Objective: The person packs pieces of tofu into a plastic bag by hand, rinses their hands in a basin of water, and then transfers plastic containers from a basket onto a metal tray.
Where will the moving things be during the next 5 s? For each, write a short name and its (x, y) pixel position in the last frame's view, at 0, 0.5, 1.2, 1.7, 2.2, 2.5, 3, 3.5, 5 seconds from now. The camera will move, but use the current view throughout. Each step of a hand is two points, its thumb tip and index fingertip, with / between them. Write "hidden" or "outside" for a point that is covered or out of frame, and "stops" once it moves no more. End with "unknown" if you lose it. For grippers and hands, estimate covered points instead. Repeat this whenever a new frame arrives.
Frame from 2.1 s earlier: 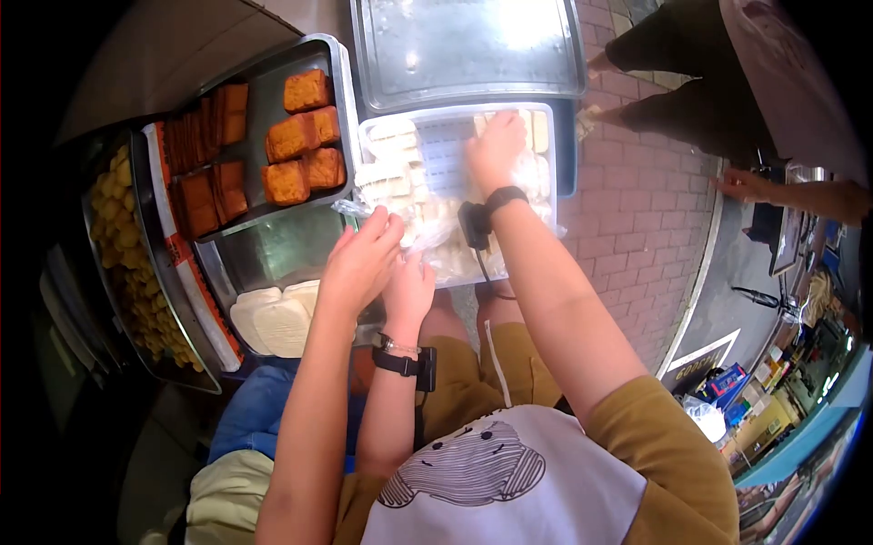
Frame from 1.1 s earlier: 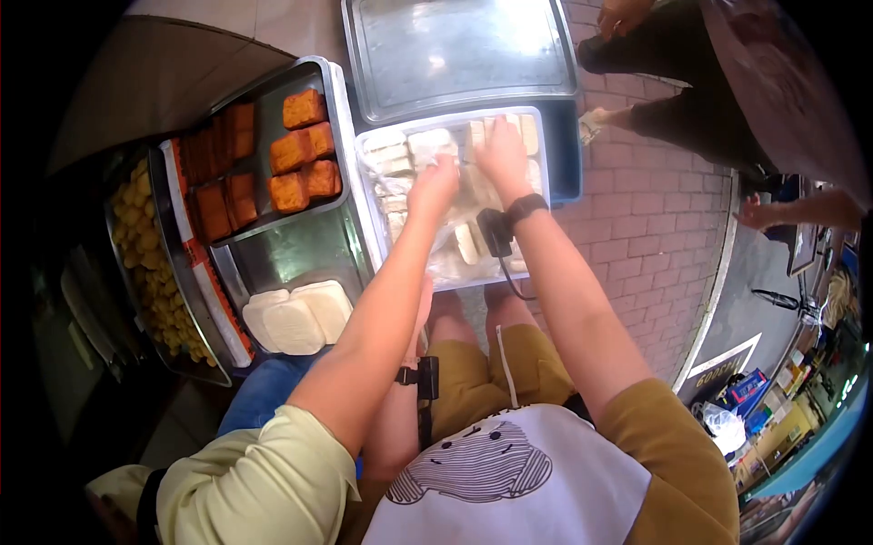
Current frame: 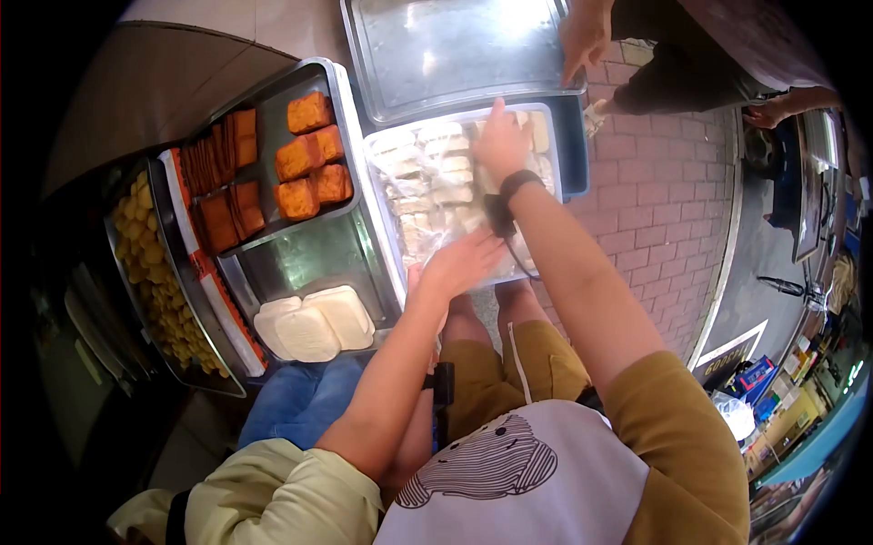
stack of white tofu slices: (491, 135) (486, 134) (437, 121) (435, 122) (391, 164) (391, 165) (402, 164) (411, 158) (411, 158)
small stack of white tofu slices: (536, 131) (536, 131) (536, 131) (536, 131) (536, 131) (536, 131) (536, 131) (536, 131) (517, 128)
clear plastic bag: (426, 238) (433, 241) (420, 266) (412, 270) (409, 261) (437, 262) (414, 256) (416, 282) (332, 350)
left hand: (472, 249)/(489, 233) (496, 248)/(498, 239) (412, 177)/(441, 159) (407, 205)/(415, 187) (489, 237)/(508, 227) (480, 228)/(495, 211) (446, 260)/(454, 252) (400, 279)/(412, 267) (364, 307)/(399, 283)
right hand: (481, 138)/(501, 97) (481, 140)/(496, 98) (443, 132)/(456, 83) (444, 136)/(440, 101) (394, 162)/(370, 154) (397, 171)/(368, 150) (411, 180)/(392, 136) (478, 192)/(486, 168) (509, 136)/(536, 111)

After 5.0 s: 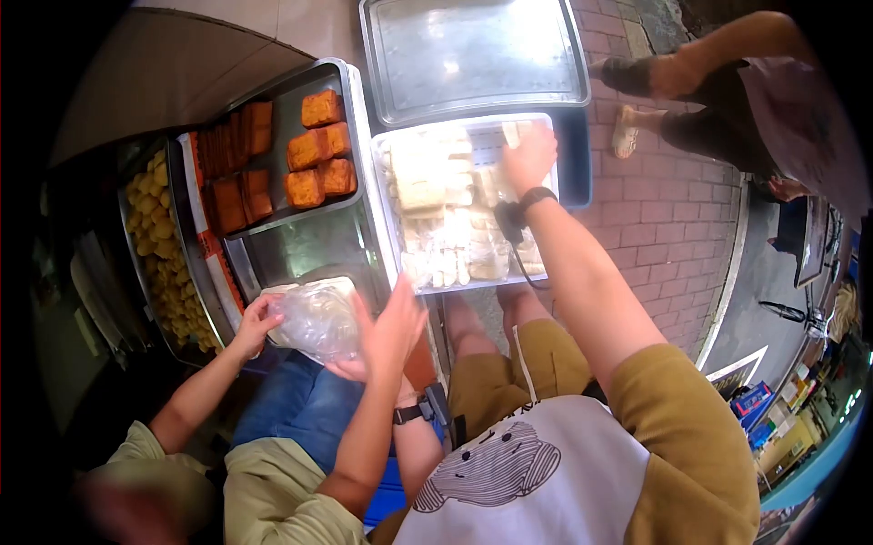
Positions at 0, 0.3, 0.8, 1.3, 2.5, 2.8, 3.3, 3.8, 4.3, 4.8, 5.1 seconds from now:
small stack of white tofu slices: (518, 135) (506, 138) (498, 166) (434, 252) (422, 234) (424, 233) (419, 236) (420, 242) (413, 234) (422, 238) (422, 238)
clear plastic bag: (318, 319) (211, 426) (211, 426) (211, 426) hidden hidden hidden hidden hidden hidden hidden
left hand: (357, 294)/(393, 274) (344, 385)/(357, 366) (417, 263)/(441, 252) (430, 247)/(430, 241) (410, 236)/(399, 214) (412, 238)/(398, 216) (409, 239)/(395, 215) (407, 229)/(388, 209) (429, 229)/(397, 213) (428, 264)/(397, 252) (399, 325)/(394, 315)
right hand: (510, 143)/(537, 119) (503, 145)/(521, 121) (498, 179)/(511, 140) (444, 278)/(438, 260) (431, 242)/(446, 224) (436, 234)/(450, 203) (418, 202)/(413, 157) (417, 202)/(443, 159) (425, 215)/(434, 180) (526, 177)/(524, 163) (558, 235)/(556, 215)

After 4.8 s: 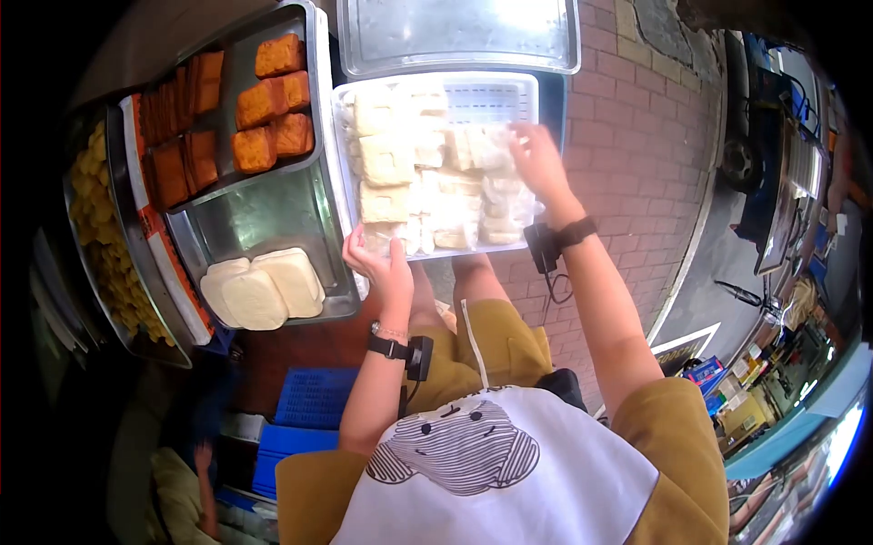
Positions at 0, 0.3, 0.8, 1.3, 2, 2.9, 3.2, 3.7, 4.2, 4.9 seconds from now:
left hand: (393, 235)/(359, 221) (360, 303)/(354, 291) (364, 379)/(356, 367) (417, 339)/(410, 327) (607, 356)/(598, 354) unknown
right hand: (510, 143)/(508, 128) (540, 209)/(539, 187) (535, 228)/(513, 212) (679, 238)/(679, 211) (744, 131)/(740, 113) (805, 272)/(804, 272) (825, 346)/(824, 353) (848, 359)/(847, 367) (853, 340)/(852, 351) (837, 263)/(835, 271)

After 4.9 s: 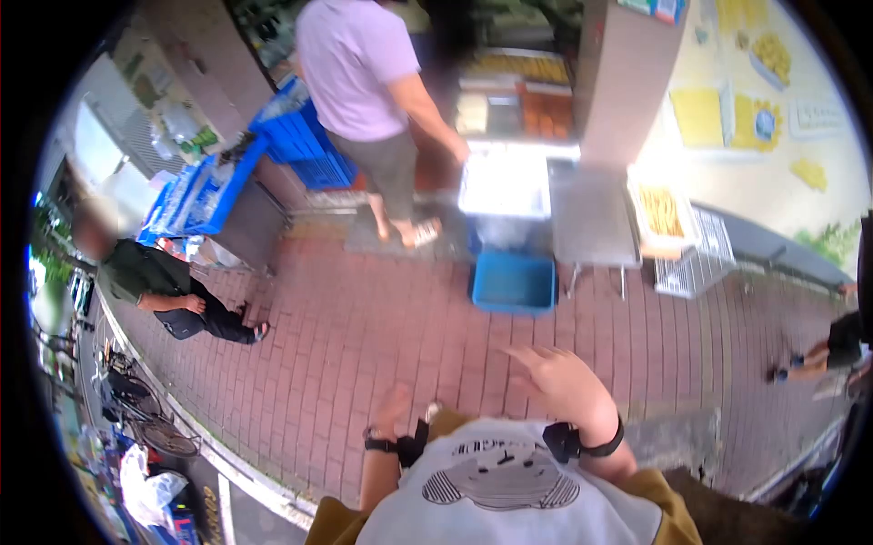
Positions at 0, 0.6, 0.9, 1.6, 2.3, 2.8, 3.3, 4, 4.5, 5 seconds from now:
left hand: (408, 390)/(408, 390) (428, 377)/(426, 376) (409, 376)/(407, 369) (342, 423)/(341, 419) (398, 274)/(405, 272) (497, 259)/(498, 261) (507, 280)/(504, 276) (502, 293)/(501, 296) (515, 256)/(512, 260) (507, 272)/(503, 270)
right hand: (529, 380)/(519, 355) (706, 375)/(706, 345) (330, 510)/(327, 487) (222, 499)/(213, 487) (521, 329)/(517, 331) (536, 282)/(534, 284) (527, 286)/(523, 288) (523, 299)/(520, 300) (528, 254)/(528, 260) (518, 290)/(515, 288)

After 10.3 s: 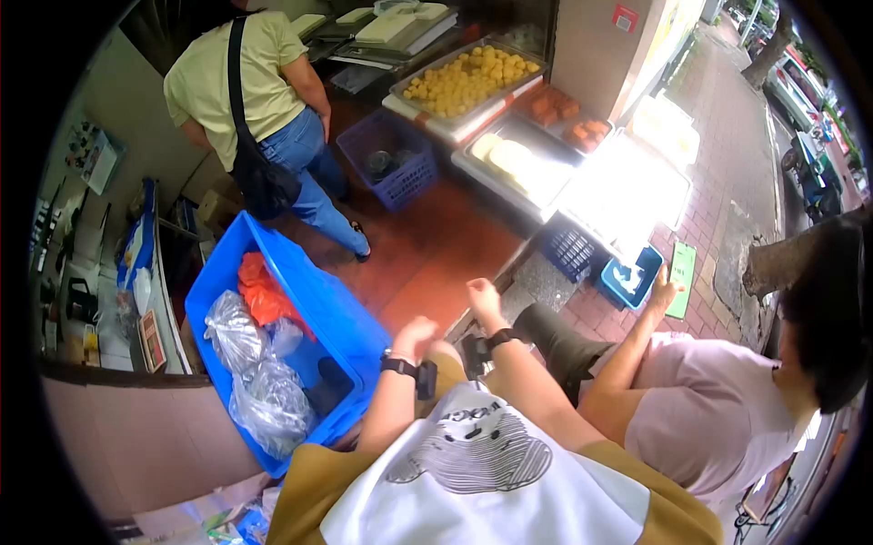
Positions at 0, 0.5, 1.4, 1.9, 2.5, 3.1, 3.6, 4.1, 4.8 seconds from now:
purple plastic basket: (387, 158) (387, 158) (387, 158) (388, 160) (416, 200) (426, 218) (432, 230) stops
left hand: (439, 320)/(437, 331) (339, 229)/(339, 236) (334, 220)/(340, 230) (355, 257)/(358, 267) (361, 250)/(363, 258) (422, 272)/(414, 269) (420, 287)/(415, 286) (412, 319)/(399, 321) (412, 269)/(407, 271)
right hand: (468, 281)/(470, 280) (467, 246)/(464, 243) (399, 172)/(400, 170) (398, 176)/(397, 176) (433, 234)/(434, 232) (460, 242)/(459, 240) (470, 262)/(464, 254) (537, 251)/(543, 240) (482, 226)/(488, 217)

